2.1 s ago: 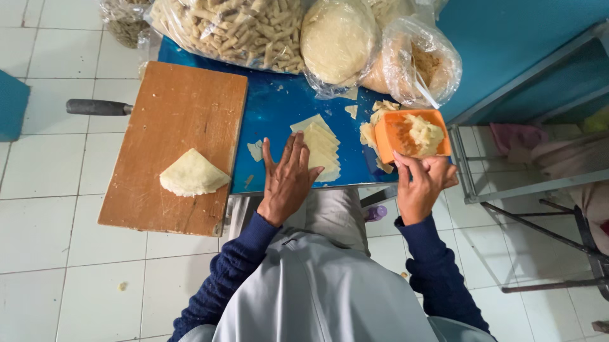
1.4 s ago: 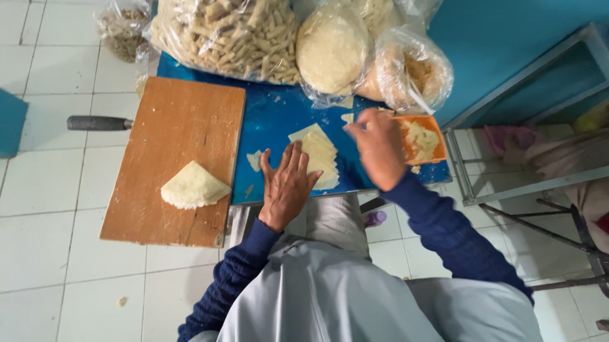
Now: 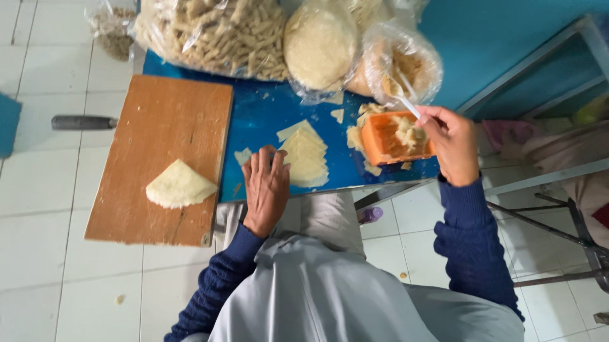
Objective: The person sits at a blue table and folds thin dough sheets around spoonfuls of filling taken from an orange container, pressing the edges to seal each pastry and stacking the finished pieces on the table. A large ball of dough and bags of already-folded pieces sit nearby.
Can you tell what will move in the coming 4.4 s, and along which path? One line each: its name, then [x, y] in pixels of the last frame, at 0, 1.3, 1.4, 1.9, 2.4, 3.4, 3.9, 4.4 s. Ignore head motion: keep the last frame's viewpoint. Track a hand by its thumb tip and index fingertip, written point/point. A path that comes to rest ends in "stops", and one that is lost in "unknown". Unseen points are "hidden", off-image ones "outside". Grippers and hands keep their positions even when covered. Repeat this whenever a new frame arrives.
white plastic spoon: [403, 99] [354, 146] [406, 116] [410, 92] stops
left hand: [286, 167]/[285, 155] [295, 178]/[294, 175] [294, 176]/[293, 175] [309, 183]/[301, 171] [308, 191]/[304, 169] [300, 177]/[303, 172] [307, 175]/[305, 173] [302, 171]/[303, 167]
right hand: [422, 116]/[418, 109] [390, 170]/[377, 157] [430, 140]/[422, 126] [369, 153]/[361, 145] [337, 178]/[330, 168] [321, 177]/[314, 170] [315, 175]/[316, 170] [317, 174]/[313, 167]

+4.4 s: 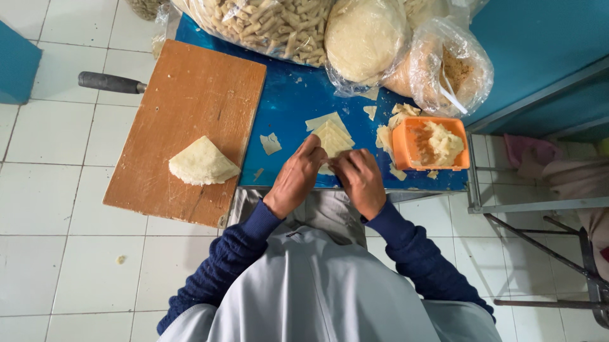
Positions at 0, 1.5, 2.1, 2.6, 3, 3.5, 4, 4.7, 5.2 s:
white plastic spoon: [450, 98] hidden [452, 86] [449, 90] [418, 114] [346, 160] [343, 161] [404, 129] [453, 104]
left hand: [320, 163]/[323, 158] [331, 187]/[335, 165] [325, 188]/[328, 166] [323, 187]/[327, 165] [319, 184]/[322, 168] [301, 165]/[314, 151] [311, 167]/[302, 157] [310, 162]/[308, 160] [313, 164]/[315, 157]

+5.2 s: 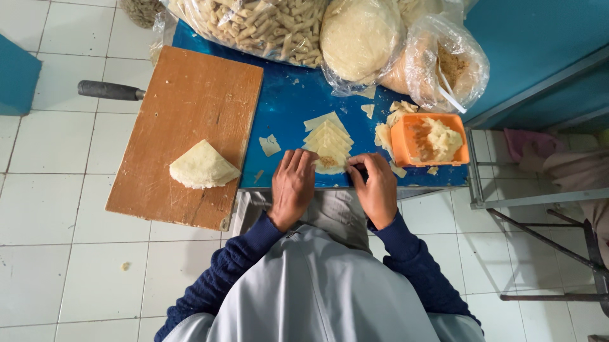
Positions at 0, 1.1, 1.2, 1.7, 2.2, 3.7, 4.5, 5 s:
thin triangular dough sheet: [329, 162] [329, 156] [330, 155] [328, 158] [327, 158] [328, 155] [323, 139] hidden
left hand: [313, 165]/[315, 158] [318, 158]/[322, 156] [316, 158]/[323, 155] [321, 158]/[324, 155] [318, 158]/[324, 156] [324, 157]/[322, 153] [332, 180]/[331, 156] [335, 179]/[332, 153]
right hand: [352, 166]/[354, 161] [338, 154]/[336, 150] [338, 157]/[334, 152] [333, 159]/[334, 155] [331, 158]/[334, 155] [334, 159]/[332, 152] [332, 141]/[323, 118] unknown

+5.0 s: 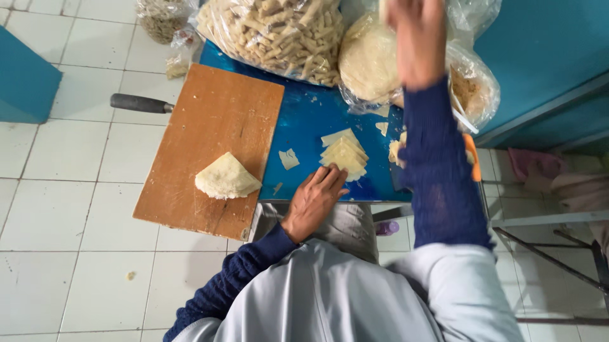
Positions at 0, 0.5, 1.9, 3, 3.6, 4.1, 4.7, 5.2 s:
white plastic spoon: [463, 119] [463, 119] [460, 105] [357, 164] [430, 139] [459, 115] stops
left hand: [347, 193]/[344, 168] [346, 196]/[346, 170] [337, 192]/[339, 173] [320, 172]/[320, 168] [318, 177]/[325, 165] [322, 178]/[328, 167] [325, 172]/[327, 168] [332, 171]/[331, 157]

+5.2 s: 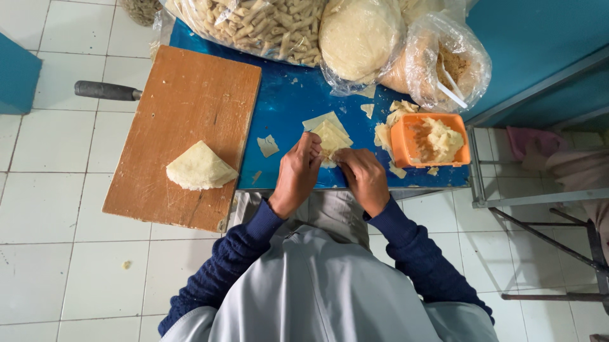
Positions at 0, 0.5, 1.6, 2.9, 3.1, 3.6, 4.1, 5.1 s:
left hand: [320, 157]/[318, 142] [323, 157]/[324, 153] [321, 142]/[318, 144] [321, 139]/[317, 139] [321, 138]/[316, 140] [309, 145]/[309, 140] [314, 155]/[314, 144] [313, 155]/[324, 142]
right hand: [341, 160]/[339, 155] [337, 146]/[339, 144] [326, 154]/[333, 148] [324, 154]/[333, 147] [325, 149]/[332, 145] [329, 151]/[333, 147] [325, 150]/[332, 145] [332, 140]/[336, 142]

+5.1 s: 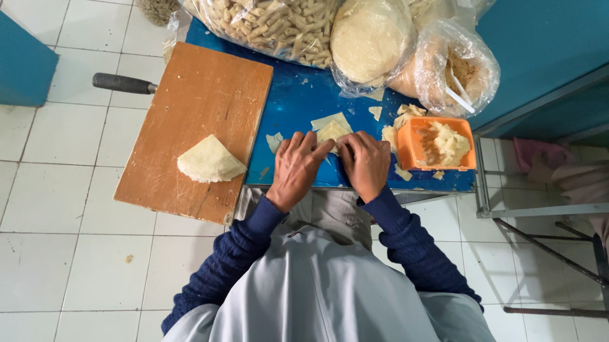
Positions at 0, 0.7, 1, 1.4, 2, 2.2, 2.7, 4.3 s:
left hand: [320, 155]/[330, 143] [315, 162]/[318, 153] [311, 169]/[327, 150] [305, 161]/[306, 148] [312, 149]/[316, 145] [317, 149]/[326, 145] [324, 147]/[329, 144] [326, 147]/[324, 142]
right hand: [339, 141]/[342, 144] [337, 143]/[342, 146] [337, 141]/[343, 145] [338, 143]/[342, 146] [347, 159]/[339, 150] [347, 160]/[340, 150] [337, 150]/[339, 147] [351, 158]/[340, 141]

